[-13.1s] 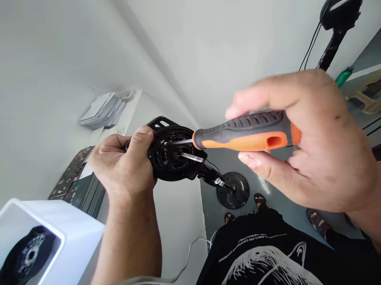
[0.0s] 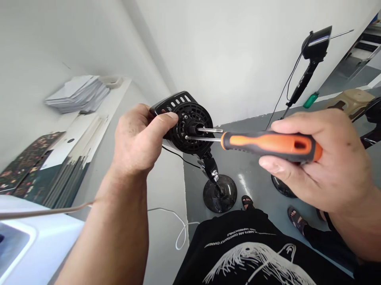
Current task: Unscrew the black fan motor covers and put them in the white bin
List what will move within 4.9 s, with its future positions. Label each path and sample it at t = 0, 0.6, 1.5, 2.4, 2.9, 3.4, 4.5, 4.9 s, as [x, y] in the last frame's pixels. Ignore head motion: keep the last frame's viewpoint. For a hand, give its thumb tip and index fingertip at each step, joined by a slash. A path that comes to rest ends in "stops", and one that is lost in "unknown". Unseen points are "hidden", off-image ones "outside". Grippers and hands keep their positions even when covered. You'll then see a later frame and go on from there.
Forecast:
orange and black screwdriver: [259, 145] [259, 146] [259, 146] [258, 128] [256, 145] [253, 132] [256, 133] [251, 147]
small silver screw: [186, 137] [186, 137] [187, 135] [187, 134] [187, 132] [188, 132] stops
left hand: [171, 116]/[164, 122] [173, 116]/[165, 121] [179, 121]/[164, 122] [178, 122]/[163, 122] [177, 121]/[161, 123] stops
right hand: [260, 156]/[263, 128] [261, 156]/[262, 129] [255, 160]/[258, 125] [266, 135]/[276, 96] [255, 155]/[249, 130] [258, 143]/[261, 116] [248, 141]/[250, 110] [252, 154]/[244, 127]

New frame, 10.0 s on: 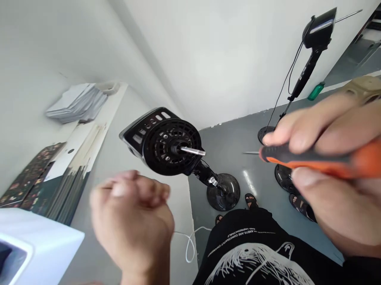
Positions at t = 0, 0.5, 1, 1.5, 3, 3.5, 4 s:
orange and black screwdriver: [310, 159] [252, 189] [231, 200] [233, 189] hidden hidden [282, 143]
small silver screw: hidden hidden hidden hidden [224, 178] [227, 180] [214, 174]
left hand: [151, 165]/[141, 177] [218, 176]/[212, 178] [224, 172]/[217, 185] [229, 176]/[227, 194] [228, 179]/[227, 179] [233, 180]/[228, 183] [221, 175]/[213, 178]
right hand: [291, 179]/[309, 184] [214, 201]/[215, 203] [222, 201]/[215, 199] [229, 189]/[233, 194] unknown

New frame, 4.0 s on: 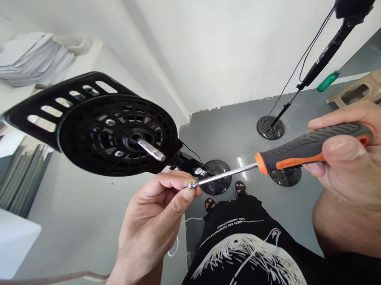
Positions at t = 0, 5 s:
orange and black screwdriver: [289, 154] [264, 140]
small silver screw: [190, 185] [165, 140]
black fan motor cover: [110, 131] [140, 144]
left hand: [200, 188]/[190, 189] [153, 152]/[146, 136]
right hand: [319, 139]/[314, 135] [291, 150]/[305, 127]

